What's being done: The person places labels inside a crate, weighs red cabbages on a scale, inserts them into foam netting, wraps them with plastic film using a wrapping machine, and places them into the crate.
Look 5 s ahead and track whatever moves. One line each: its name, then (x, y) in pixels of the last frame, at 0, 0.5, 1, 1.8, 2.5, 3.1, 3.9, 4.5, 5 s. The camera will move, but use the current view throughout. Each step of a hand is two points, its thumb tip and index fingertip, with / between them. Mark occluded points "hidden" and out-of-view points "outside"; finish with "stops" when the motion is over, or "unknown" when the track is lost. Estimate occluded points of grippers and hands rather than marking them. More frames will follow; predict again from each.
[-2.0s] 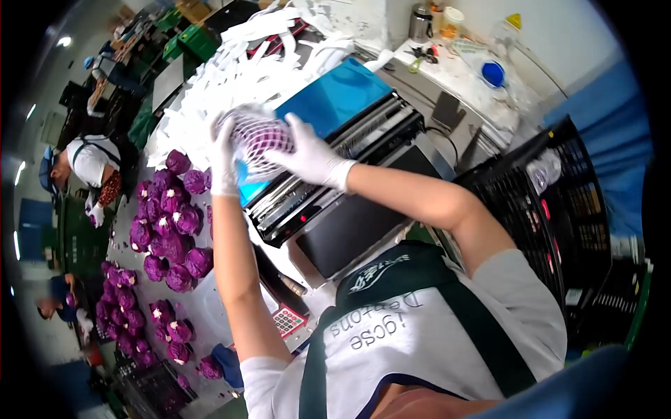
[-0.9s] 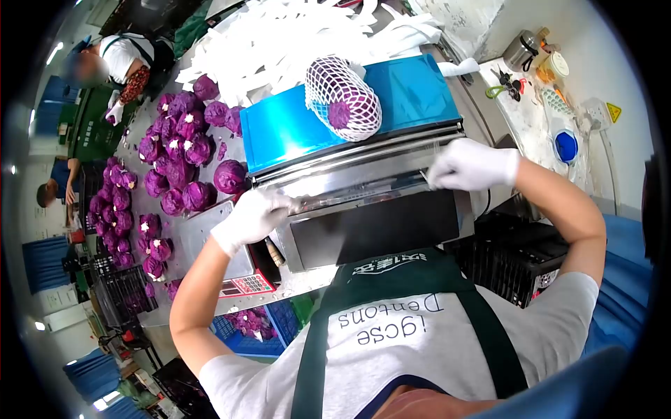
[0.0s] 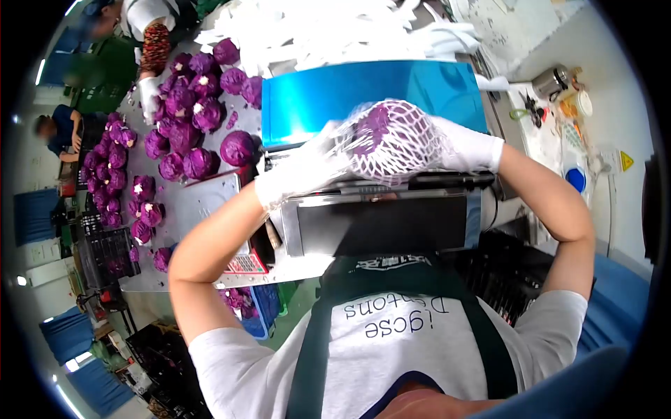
red cabbage pair in white foam net: (390, 141) (361, 257) (356, 273) (362, 284) (338, 349) (428, 370) (533, 297) hidden hidden
clear plastic film sheet: (386, 152) (364, 256) (357, 270) (369, 284) (344, 339) (425, 359) (533, 297) hidden hidden
left hand: (359, 157)/(362, 124) (315, 247)/(341, 265) (296, 253)/(311, 256) (375, 270)/(386, 269) (336, 355)/(358, 331) (352, 305)/(378, 296) (411, 318)/(416, 304) (188, 271)/(183, 265) (156, 253)/(155, 259)
right hand: (410, 166)/(386, 117) (399, 257)/(382, 266) (435, 276)/(412, 275) (429, 266)/(420, 268) (335, 300)/(335, 301) (453, 346)/(439, 334) (547, 316)/(548, 315) (489, 271)/(520, 246) (234, 251)/(231, 233)

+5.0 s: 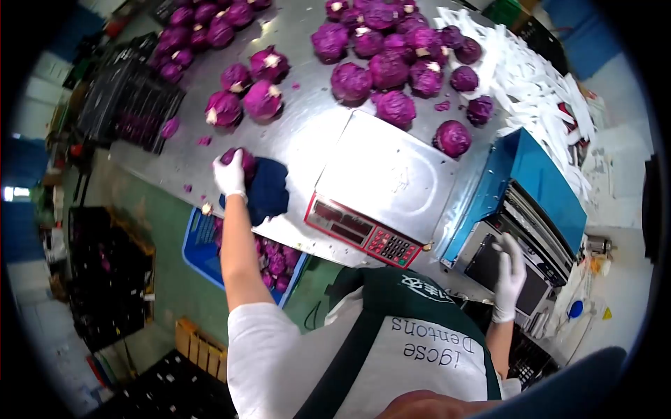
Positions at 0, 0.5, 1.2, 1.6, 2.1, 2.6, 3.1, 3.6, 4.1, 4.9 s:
small red cabbage: (239, 162) (275, 144) (271, 149) stops
round red cabbage: hidden (410, 38) (421, 43) (387, 173) (385, 189) (367, 160) (375, 171) stops
pointed red cabbage: (463, 79) (463, 79) (463, 79) (463, 79) (464, 77) (434, 171) (415, 207) stops
white foam net sleeve: hidden hidden hidden hidden hidden hidden hidden hidden (577, 189) (484, 316)
left hand: (239, 151)/(222, 156) (282, 139)/(260, 127) (335, 132)/(322, 112) (401, 191)/(370, 149) (398, 209)/(372, 160) (384, 176)/(353, 140) (376, 174)/(365, 140) (357, 224)/(337, 205) (436, 228)/(428, 198) (450, 293)/(453, 285)
right hand: (504, 254)/(505, 235) (439, 117)/(442, 105) (436, 40)/(430, 43) (395, 166)/(389, 148) (458, 80)/(469, 67) (446, 190)/(434, 140) (470, 149)/(459, 125) (496, 80)/(494, 73) (622, 138)/(613, 118) (501, 266)/(497, 256)

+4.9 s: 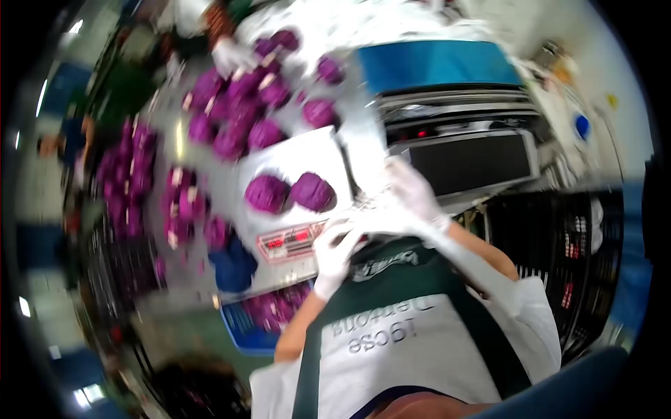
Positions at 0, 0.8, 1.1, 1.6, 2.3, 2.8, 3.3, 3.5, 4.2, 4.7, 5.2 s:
round red cabbage: (267, 194) (267, 194) (267, 194) (267, 194) (283, 205) (310, 273) (263, 197) (260, 205) (268, 213) (314, 131) (456, 40)
pointed red cabbage: (311, 192) (311, 192) (311, 192) (311, 192) (324, 187) (356, 251) (297, 183) (292, 191) (302, 203) (358, 152) (460, 62)
white foam net sleeve: (419, 228) (386, 239) (348, 246) (331, 230) (300, 199) (330, 264) (279, 190) (275, 199) (287, 211) (336, 142) (457, 51)
left hand: (362, 235)/(359, 227) (341, 262)/(360, 259) (318, 249)/(325, 227) (292, 236)/(292, 225) (264, 208)/(265, 197) (296, 266)/(307, 251) (263, 224)/(277, 212) (246, 233)/(257, 227) (265, 214)/(247, 205) (316, 131)/(291, 111) (447, 26)/(440, 21)
right hand: (385, 175)/(377, 170) (387, 203)/(371, 194) (367, 248)/(358, 232) (373, 205)/(372, 198) (323, 172)/(320, 169) (353, 225)/(335, 228) (320, 191)/(316, 198) (312, 196)/(315, 193) (306, 207)/(307, 176) (357, 167)/(383, 114) (468, 62)/(473, 53)

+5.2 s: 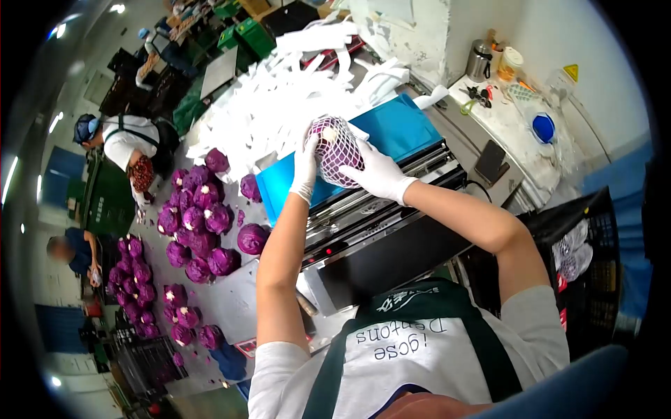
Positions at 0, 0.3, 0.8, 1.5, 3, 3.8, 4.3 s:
round red cabbage: (331, 139) (325, 142) (322, 145) (322, 145) (330, 180) (371, 274) (376, 290)
pointed red cabbage: (343, 164) (343, 170) (343, 168) (343, 168) (350, 202) (388, 301) (389, 321)
white foam net sleeve: (338, 152) (334, 157) (333, 156) (333, 156) (342, 192) (380, 289) (382, 306)
clear plastic film sheet: hidden hidden hidden (350, 208) (343, 199) (383, 293) (383, 308)
left hand: (313, 133)/(311, 121) (316, 144)/(303, 137) (312, 180)/(300, 158) (292, 237)/(309, 227) (337, 216)/(324, 174) (327, 315)/(346, 315) (302, 317)/(313, 317)
right hand: (342, 171)/(357, 143) (350, 128)/(351, 113) (366, 139)/(358, 128) (405, 179)/(403, 178) (363, 200)/(332, 167) (425, 279)/(417, 280) (463, 259)/(458, 266)

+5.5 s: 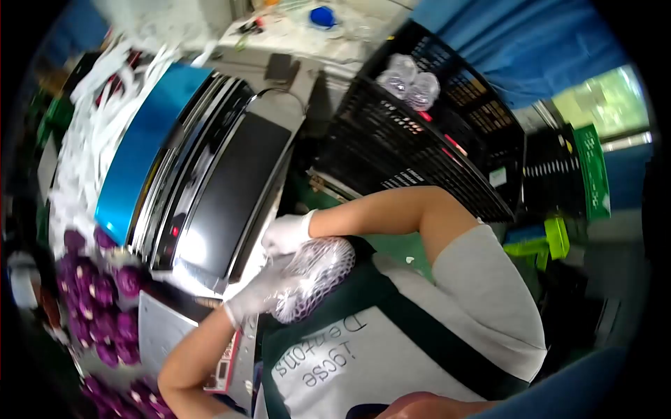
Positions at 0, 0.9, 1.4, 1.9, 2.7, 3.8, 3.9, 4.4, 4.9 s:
white foam net sleeve: (312, 279) (457, 92) (443, 110) hidden hidden hidden hidden hidden hidden
red cabbage with pale stem: hidden hidden hidden (81, 335) (79, 312) (164, 373) (165, 373) (165, 373) (160, 367)
small dark red cabbage: hidden hidden hidden (60, 304) (65, 280) (157, 356) (158, 357) (158, 357) (138, 338)
clear plastic film sheet: (312, 274) (458, 91) (443, 110) hidden hidden hidden hidden hidden hidden
left hand: (309, 280)/(310, 259) (461, 72)/(455, 41) (268, 205)/(250, 193) (141, 335)/(125, 336) (91, 308)/(80, 313) (184, 368)/(169, 386) (189, 374)/(174, 393) outside (165, 360)/(149, 369)
right hand: (271, 254)/(279, 252) (456, 92)/(449, 91) (459, 86)/(460, 86) (198, 115)/(178, 96) (72, 267)/(60, 269) (178, 348)/(142, 341) (177, 346)/(141, 339) (161, 347)/(125, 341) (147, 345)/(127, 337)

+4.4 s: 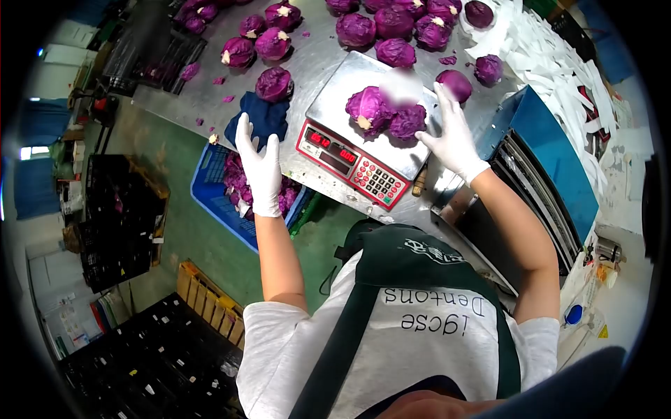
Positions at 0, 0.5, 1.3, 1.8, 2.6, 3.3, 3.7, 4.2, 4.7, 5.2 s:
red cabbage with pale stem: (370, 109) (379, 104) (382, 100) (364, 82) (371, 90) (365, 93) (365, 93) (365, 93) (365, 93) (369, 97)
small dark red cabbage: (407, 120) (423, 93) (459, 59) stops
crinkled red cabbage: (488, 70) (488, 70) (487, 71) (419, 106) (399, 128) (399, 128) (399, 128) (399, 128) (399, 128) (404, 130)
white foam net sleeve: hidden hidden hidden hidden hidden (470, 261) (474, 258) (448, 218) (423, 188) (385, 111)
left hand: (276, 136)/(247, 114) (387, 117)/(377, 84) (391, 111)/(373, 77) (378, 85)/(355, 65) (374, 100)/(355, 71) (460, 181)/(457, 146) (444, 206)/(447, 205) (431, 202)/(453, 213) (394, 154)/(424, 155) (358, 77)/(361, 69)
right hand: (420, 134)/(439, 85) (419, 108)/(424, 74) (484, 58)/(502, 66) (415, 95)/(421, 82) (505, 35)/(511, 27) (473, 173)/(467, 165) (483, 189)/(478, 187) (483, 210)/(464, 208) (449, 206)/(451, 192) (424, 129)/(426, 126)

